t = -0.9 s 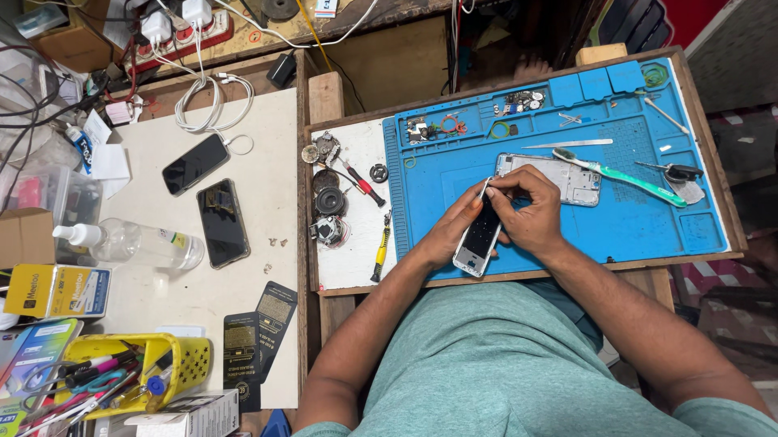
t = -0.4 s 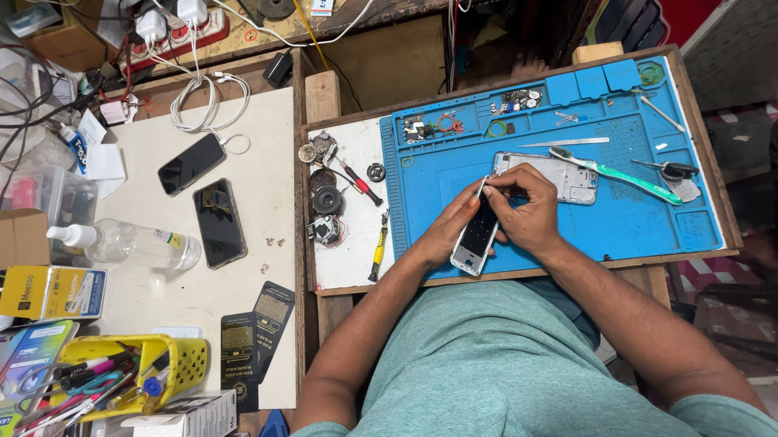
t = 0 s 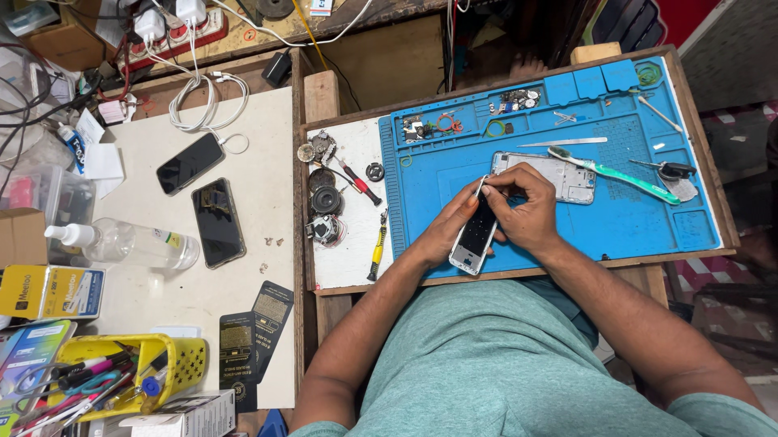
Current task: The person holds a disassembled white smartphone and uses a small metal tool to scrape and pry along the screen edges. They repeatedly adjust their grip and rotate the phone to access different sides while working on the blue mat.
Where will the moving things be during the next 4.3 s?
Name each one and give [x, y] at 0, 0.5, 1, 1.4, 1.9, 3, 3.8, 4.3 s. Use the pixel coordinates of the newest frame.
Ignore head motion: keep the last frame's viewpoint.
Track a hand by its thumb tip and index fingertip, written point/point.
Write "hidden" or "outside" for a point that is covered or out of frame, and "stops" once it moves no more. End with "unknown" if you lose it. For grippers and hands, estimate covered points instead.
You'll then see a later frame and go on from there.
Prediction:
disassembled white smartphone: [475, 232] [476, 231] [475, 232] [475, 232] [476, 233] [475, 230] [470, 206] [473, 213]
left hand: [471, 196]/[490, 175] [472, 195]/[489, 174] [472, 195]/[491, 176] [472, 196]/[489, 176] [473, 196]/[490, 176] [470, 194]/[490, 174] [462, 171]/[488, 183] [465, 174]/[491, 181]

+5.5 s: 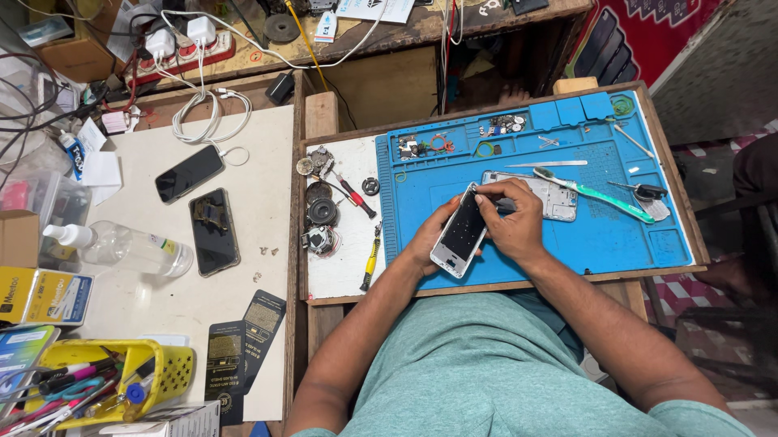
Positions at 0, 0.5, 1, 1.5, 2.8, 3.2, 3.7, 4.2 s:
small metal scraping tool: [477, 192] [475, 195] [471, 204] [463, 210] [467, 205] stops
right hand: [479, 198]/[479, 190] [479, 202]/[480, 196] [473, 210]/[475, 204] [467, 216]/[470, 208] [469, 210]/[469, 200] stops

